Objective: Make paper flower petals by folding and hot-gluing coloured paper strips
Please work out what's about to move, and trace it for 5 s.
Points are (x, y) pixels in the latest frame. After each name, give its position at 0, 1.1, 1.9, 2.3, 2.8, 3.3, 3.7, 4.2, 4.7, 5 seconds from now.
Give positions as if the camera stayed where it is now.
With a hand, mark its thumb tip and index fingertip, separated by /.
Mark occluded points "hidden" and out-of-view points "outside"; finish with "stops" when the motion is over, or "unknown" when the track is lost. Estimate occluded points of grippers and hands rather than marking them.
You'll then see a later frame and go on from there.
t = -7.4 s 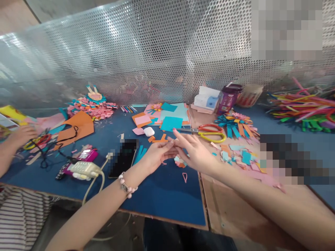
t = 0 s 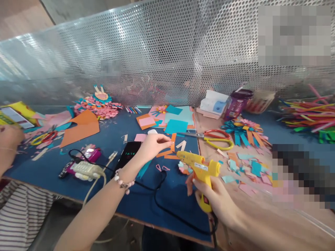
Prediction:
yellow hot glue gun: (202, 169) (199, 170) (200, 170) (200, 169) (205, 169) hidden (142, 28) (91, 72) (37, 117) (37, 117)
orange paper strip: (173, 142) (173, 144) (173, 143) (173, 143) (172, 144) (126, 108) (97, 115) (136, 117) (148, 118) (167, 133)
left hand: (173, 143)/(173, 144) (173, 144)/(172, 145) (172, 144)/(172, 145) (173, 145)/(172, 145) (172, 144)/(172, 145) (129, 110)/(128, 110) (101, 115)/(103, 118) (137, 118)/(136, 120) (149, 121)/(150, 120) (168, 134)/(168, 135)
right hand: (193, 176)/(189, 186) (191, 179)/(194, 194) (191, 176)/(196, 196) (191, 176)/(196, 194) (196, 177)/(191, 186) (207, 115)/(201, 110) (144, 57)/(135, 59) unknown

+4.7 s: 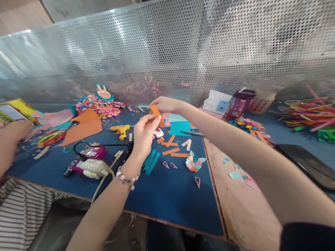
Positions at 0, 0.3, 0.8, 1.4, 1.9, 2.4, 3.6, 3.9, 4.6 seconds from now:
orange paper strip: (158, 116) (177, 130) (180, 133) (180, 135) (196, 156) (202, 154) stops
pink teardrop paper petal: (197, 181) (197, 181) (198, 181) (184, 176) stops
left hand: (160, 118)/(160, 117) (178, 131)/(177, 133) (181, 133)/(179, 135) (181, 136)/(180, 137) (197, 157)/(194, 149) (198, 157)/(200, 155) (201, 161)/(199, 158) (201, 159)/(198, 158) (200, 157)/(198, 156)
right hand: (152, 105)/(152, 109) (191, 127)/(186, 129) (214, 193)/(202, 186) (194, 182)/(185, 172) (203, 148)/(199, 149) (206, 150)/(203, 152) (212, 156)/(206, 153) (212, 157)/(206, 154) (210, 158)/(206, 156)

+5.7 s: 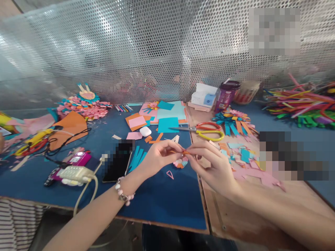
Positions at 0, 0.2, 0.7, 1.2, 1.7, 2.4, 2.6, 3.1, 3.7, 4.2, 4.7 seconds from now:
orange paper strip: (184, 153) (184, 153) (183, 155) (184, 157) (184, 158) (185, 160) (185, 161) stops
left hand: (182, 156)/(180, 152) (182, 156)/(180, 147) (180, 155)/(181, 151) (182, 158)/(182, 152) (182, 159)/(183, 153) (183, 161)/(183, 154) (183, 162)/(183, 155) stops
right hand: (189, 156)/(186, 155) (190, 156)/(186, 155) (189, 159)/(184, 156) (188, 161)/(185, 160) (188, 162)/(185, 162) (190, 164)/(190, 163) (191, 166)/(190, 165) (190, 166)/(191, 165) (190, 168)/(191, 167) stops

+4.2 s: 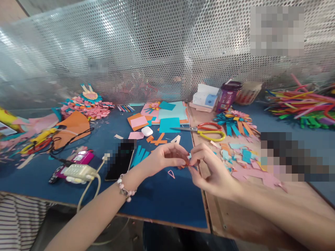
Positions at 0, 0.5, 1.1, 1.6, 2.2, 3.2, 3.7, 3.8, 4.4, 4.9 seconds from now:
orange paper strip: (187, 162) (188, 162) (188, 162) (188, 162) (188, 162) (186, 156) stops
left hand: (185, 163)/(186, 156) (185, 164)/(186, 156) (185, 163)/(186, 156) (185, 164)/(186, 157) (185, 162)/(186, 156) (182, 153)/(183, 151) (182, 152)/(181, 148) stops
right hand: (192, 167)/(193, 167) (192, 169)/(191, 167) (192, 167)/(193, 167) (192, 168)/(193, 167) (193, 167)/(194, 166) (192, 160)/(192, 160) (189, 156)/(188, 152) (190, 155)/(188, 150) (189, 156)/(187, 155) (191, 155)/(188, 154)

